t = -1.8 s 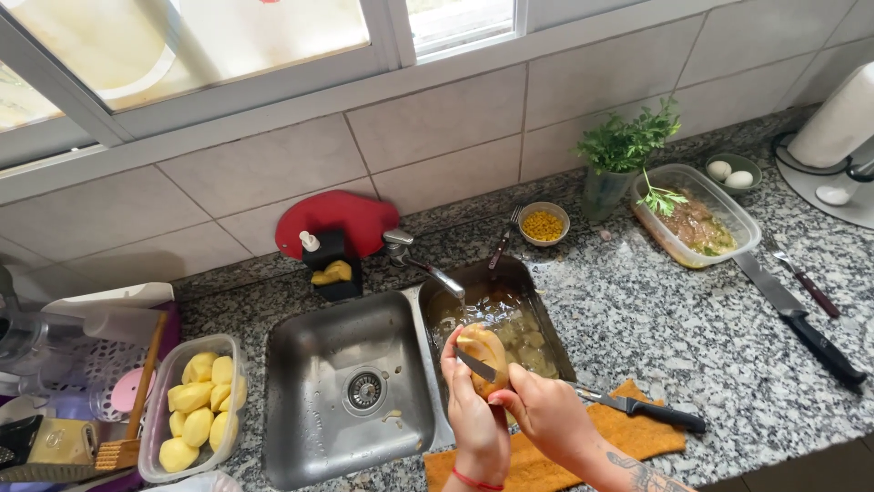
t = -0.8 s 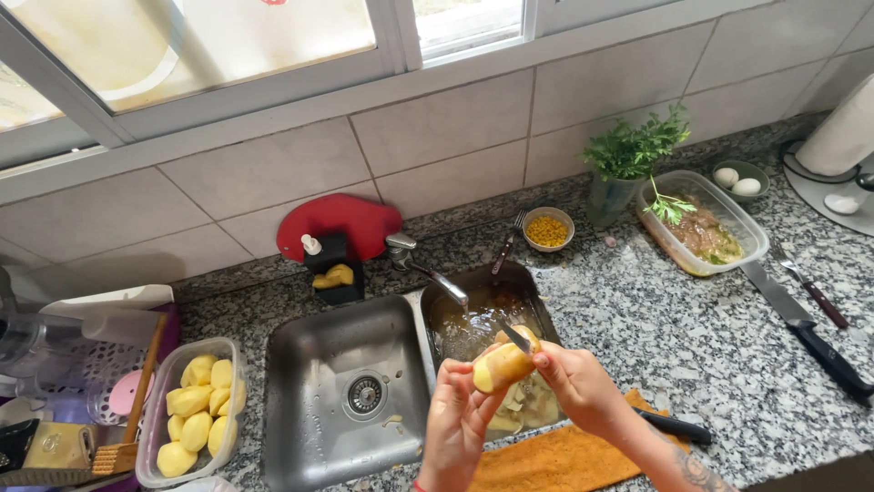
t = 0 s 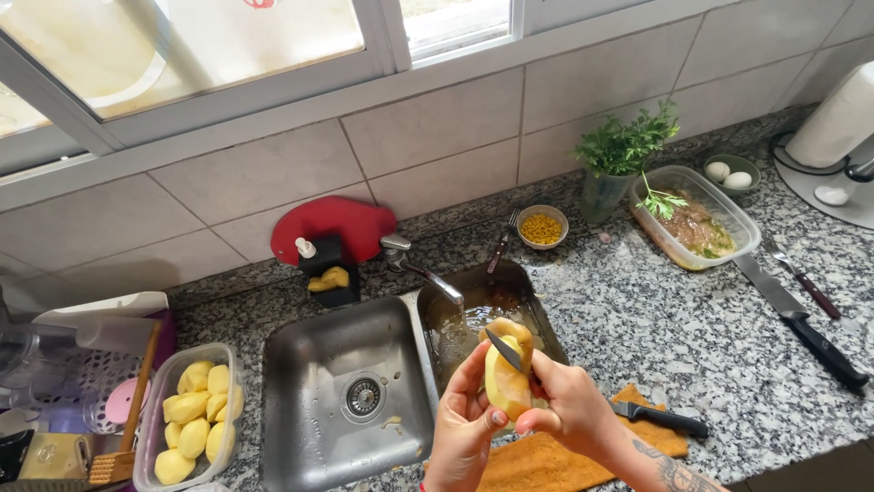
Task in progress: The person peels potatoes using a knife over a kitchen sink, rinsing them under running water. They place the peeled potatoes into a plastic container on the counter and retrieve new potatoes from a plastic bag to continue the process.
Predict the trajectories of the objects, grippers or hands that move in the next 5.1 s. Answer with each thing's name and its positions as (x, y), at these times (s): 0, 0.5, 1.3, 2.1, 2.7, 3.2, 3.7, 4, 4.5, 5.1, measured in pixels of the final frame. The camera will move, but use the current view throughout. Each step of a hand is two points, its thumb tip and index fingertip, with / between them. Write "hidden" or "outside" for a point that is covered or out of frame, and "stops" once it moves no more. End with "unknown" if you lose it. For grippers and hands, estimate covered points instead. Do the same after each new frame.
potato: (508, 374) (495, 367) (482, 393) (476, 378) (487, 389) (490, 386) (491, 377) (482, 368) (479, 375) (482, 386)
small paring knife: (512, 357) (502, 382) (488, 357) (476, 373) (500, 356) (490, 364) (486, 382) (486, 380) (494, 363) (492, 360)
left hand: (504, 412)/(487, 348) (496, 402)/(472, 340) (487, 430)/(476, 357) (489, 409)/(471, 345) (480, 421)/(479, 351) (492, 418)/(481, 351) (493, 411)/(481, 342) (496, 404)/(465, 336) (475, 394)/(456, 348) (504, 396)/(466, 375)
right hand: (523, 426)/(523, 380) (518, 398)/(526, 409) (484, 438)/(522, 390) (491, 403)/(513, 401) (484, 447)/(526, 383) (486, 432)/(526, 397) (494, 417)/(521, 413) (503, 394)/(518, 417) (508, 392)/(527, 398) (506, 392)/(527, 387)

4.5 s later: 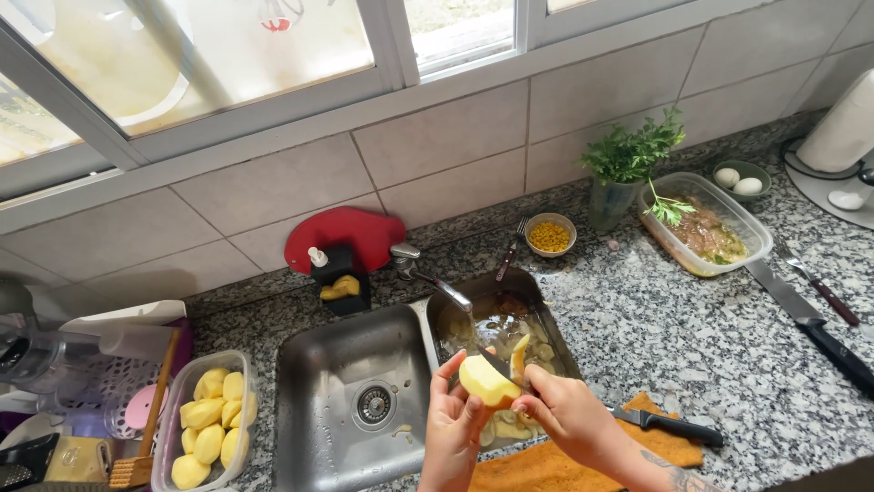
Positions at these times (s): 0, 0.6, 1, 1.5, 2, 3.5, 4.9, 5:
potato: (488, 381) (490, 392) (494, 411) (502, 411) (490, 400) (501, 399) (481, 385) (480, 386)
small paring knife: (503, 369) (500, 366) (497, 382) (496, 381) (483, 406) (491, 365) (476, 405) (475, 406)
left hand: (484, 399)/(465, 354) (513, 402)/(474, 382) (472, 377)/(499, 366) (484, 381)/(493, 368) (461, 382)/(481, 379) (485, 375)/(506, 386) (459, 376)/(470, 359) (457, 375)/(470, 360)
right hand: (516, 398)/(536, 405) (515, 398)/(536, 394) (522, 389)/(510, 396) (494, 457)/(534, 421) (497, 441)/(519, 421) (505, 381)/(527, 383) (494, 420)/(520, 418) (493, 417)/(519, 427)

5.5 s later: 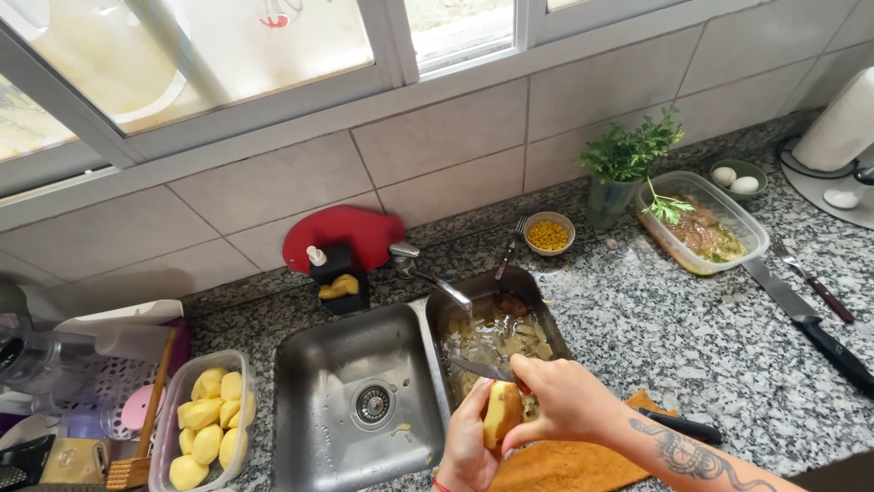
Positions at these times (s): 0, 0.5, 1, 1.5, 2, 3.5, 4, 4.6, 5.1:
potato: (501, 413) (497, 408) (493, 404) (499, 411) (502, 414) (499, 416) (496, 409) (492, 408) (479, 405)
small paring knife: (492, 373) (485, 381) (481, 402) (486, 370) (487, 387) (494, 375) (488, 393) (483, 391) (477, 410)
left hand: (490, 380)/(492, 397) (492, 378)/(503, 375) (477, 374)/(491, 374) (483, 378)/(493, 385) (495, 387)/(507, 379) (492, 382)/(493, 397) (478, 375)/(500, 381) (468, 377)/(489, 373) (445, 381)/(467, 370)
right hand: (500, 454)/(529, 388) (500, 439)/(523, 383) (499, 414)/(526, 407) (495, 438)/(526, 392) (502, 446)/(522, 387) (494, 444)/(531, 398) (495, 423)/(521, 405) (486, 450)/(525, 421) (488, 433)/(520, 425)

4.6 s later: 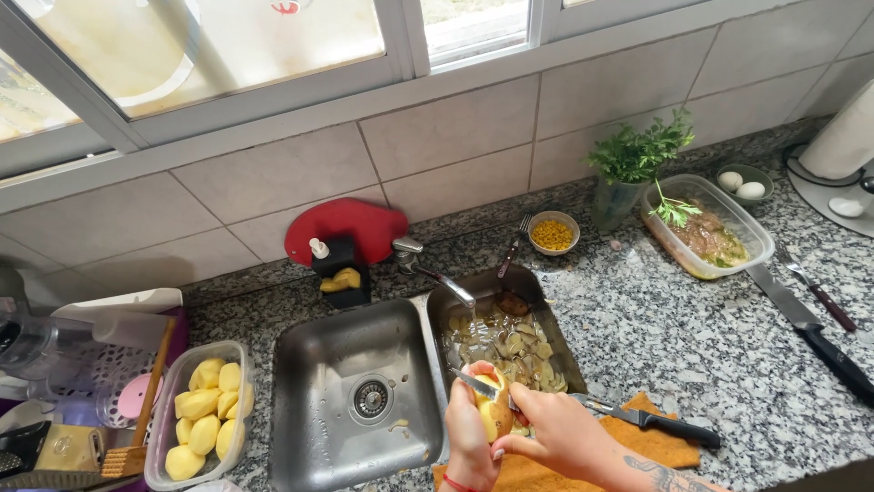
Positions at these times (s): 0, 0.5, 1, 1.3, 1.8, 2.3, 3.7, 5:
potato: (493, 407) (480, 403) (479, 401) (489, 411) (486, 400) (480, 386) (484, 332) (478, 338)
small paring knife: (485, 390) (477, 409) (490, 360) (489, 371) (479, 391) (481, 380) (495, 328) (516, 333)
left hand: (470, 375)/(491, 372) (447, 379)/(469, 368) (457, 359)/(473, 360) (476, 367)/(504, 348) (465, 365)/(482, 352) (458, 370)/(479, 361) (476, 317)/(493, 315) (470, 319)/(473, 327)
right hand: (487, 449)/(526, 421) (488, 432)/(520, 424) (486, 441)/(520, 401) (484, 454)/(505, 388) (487, 430)/(521, 414) (487, 407)/(514, 396) (481, 356)/(509, 347) (511, 339)/(524, 359)

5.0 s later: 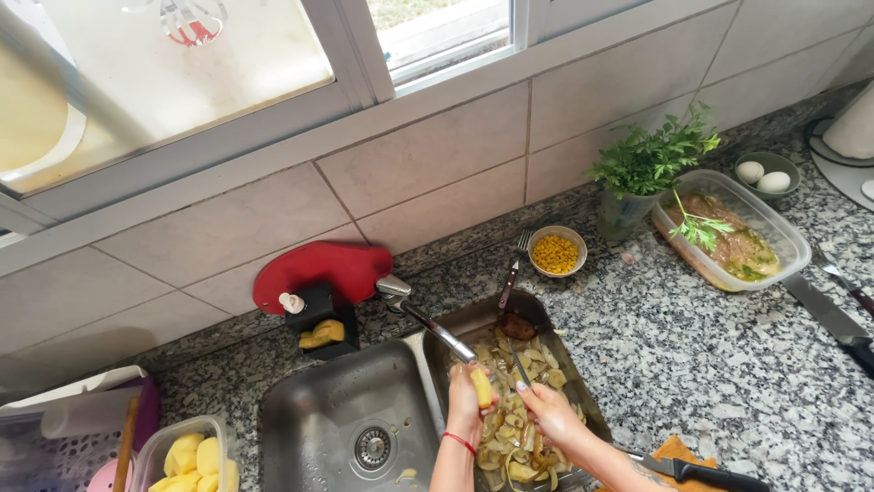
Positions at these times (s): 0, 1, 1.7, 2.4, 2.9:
potato: (481, 388) (482, 389) (469, 408) (216, 460) (180, 467)
small paring knife: (523, 373) (522, 375) (556, 415) (551, 435) (550, 448)
left hand: (469, 360)/(474, 368) (459, 351)/(476, 363) (457, 401)/(470, 384) (235, 455)/(219, 443) (417, 484)/(411, 463)
right hand: (518, 381)/(534, 404) (518, 390)/(536, 410) (551, 438)/(552, 441) (556, 459)/(555, 451) (561, 476)/(553, 454)

